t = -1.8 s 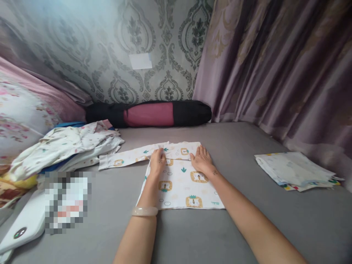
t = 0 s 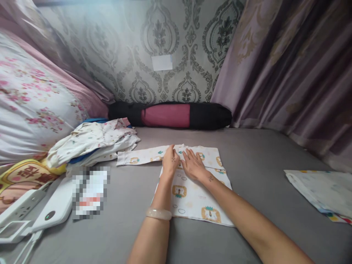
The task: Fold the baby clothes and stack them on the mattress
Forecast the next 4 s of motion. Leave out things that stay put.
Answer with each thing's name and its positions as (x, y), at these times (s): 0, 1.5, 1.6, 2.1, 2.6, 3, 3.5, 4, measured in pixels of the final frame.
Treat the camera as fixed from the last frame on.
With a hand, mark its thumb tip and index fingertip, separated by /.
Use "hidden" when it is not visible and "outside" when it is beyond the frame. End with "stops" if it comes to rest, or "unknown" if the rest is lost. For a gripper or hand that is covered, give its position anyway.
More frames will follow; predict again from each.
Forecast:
left hand: (174, 150)/(175, 145) (181, 160)/(185, 154) (181, 160)/(186, 157) (181, 160)/(185, 157) (163, 147)/(163, 144) (141, 151)/(136, 150) (139, 153)/(134, 150) (135, 138)/(133, 139)
right hand: (182, 160)/(183, 152) (191, 154)/(192, 147) (193, 154)/(195, 147) (204, 155)/(208, 147) (193, 156)/(194, 148) (174, 160)/(176, 151) (172, 158)/(172, 151) (170, 155)/(169, 150)

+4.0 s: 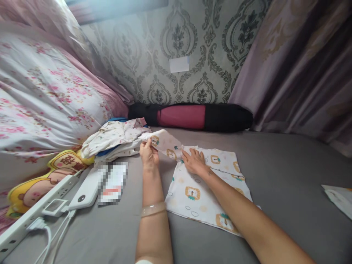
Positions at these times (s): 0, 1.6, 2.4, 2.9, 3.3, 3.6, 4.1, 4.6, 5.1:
left hand: (152, 137)/(149, 138) (184, 156)/(180, 155) (206, 161)/(201, 153) (184, 151)/(180, 152) (184, 151)/(181, 151) (181, 150)/(178, 151) (200, 155)/(200, 150) (202, 157)/(197, 149) (196, 153)/(188, 148)
right hand: (183, 156)/(182, 151) (221, 154)/(222, 152) (223, 158)/(223, 154) (220, 158)/(220, 157) (224, 159)/(223, 159) (225, 161)/(225, 161) (219, 158)/(214, 153) (209, 161)/(210, 152) (217, 160)/(223, 153)

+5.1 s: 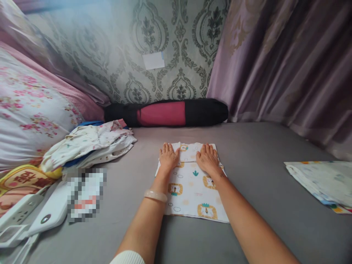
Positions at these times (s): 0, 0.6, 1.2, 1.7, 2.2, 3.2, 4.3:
left hand: (179, 149)/(172, 145) (165, 157)/(161, 160) (164, 155)/(163, 156) (164, 157)/(162, 158) (165, 153)/(163, 156) (188, 153)/(186, 147) (175, 166)/(172, 156)
right hand: (199, 153)/(204, 145) (203, 151)/(209, 146) (203, 150)/(209, 146) (203, 151)/(209, 146) (203, 151)/(209, 146) (190, 156)/(188, 148) (204, 167)/(202, 156)

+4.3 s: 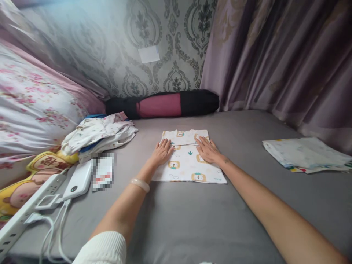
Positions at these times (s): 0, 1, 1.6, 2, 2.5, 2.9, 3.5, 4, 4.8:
white lion-print baby shirt: (186, 155) (186, 155) (186, 155) (186, 153) (186, 152) (186, 156) (187, 149) (187, 146) (187, 145)
left hand: (173, 149)/(170, 141) (182, 176)/(184, 168) (186, 176)/(184, 178) (178, 175)/(179, 175) (159, 173)/(168, 169) (157, 176)/(163, 176) (160, 144)/(160, 146) (163, 136)/(162, 137) (164, 136)/(162, 137)
right hand: (198, 147)/(196, 140) (200, 168)/(196, 158) (195, 181)/(193, 180) (204, 172)/(200, 176) (225, 170)/(212, 168) (227, 175)/(214, 176) (213, 143)/(212, 146) (211, 135)/(210, 135) (210, 134)/(211, 135)

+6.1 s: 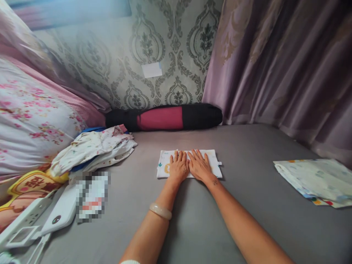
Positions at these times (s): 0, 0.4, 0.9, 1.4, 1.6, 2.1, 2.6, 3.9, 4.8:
left hand: (188, 161)/(186, 153) (187, 159)/(185, 152) (186, 159)/(184, 152) (187, 161)/(183, 153) (182, 158)/(176, 151) (176, 157)/(169, 152) (171, 157)/(166, 153) (181, 158)/(175, 151) (186, 162)/(184, 154)
right hand: (190, 161)/(188, 153) (191, 161)/(188, 152) (190, 161)/(187, 153) (191, 161)/(190, 153) (195, 159)/(195, 151) (198, 158)/(201, 151) (203, 157)/(208, 151) (195, 159)/(198, 151) (190, 162)/(190, 154)

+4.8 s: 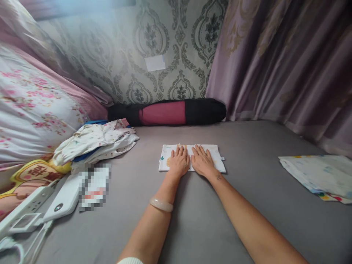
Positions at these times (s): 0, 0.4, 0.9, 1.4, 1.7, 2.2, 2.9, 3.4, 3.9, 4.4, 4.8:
left hand: (188, 156)/(187, 148) (169, 146)/(169, 145) (156, 146)/(157, 145) (151, 148)/(151, 147) (152, 148)/(151, 148) (152, 148)/(150, 148) (151, 149)/(149, 148) (152, 149)/(150, 148) (156, 146)/(155, 146) (180, 154)/(180, 148) (180, 156)/(182, 151)

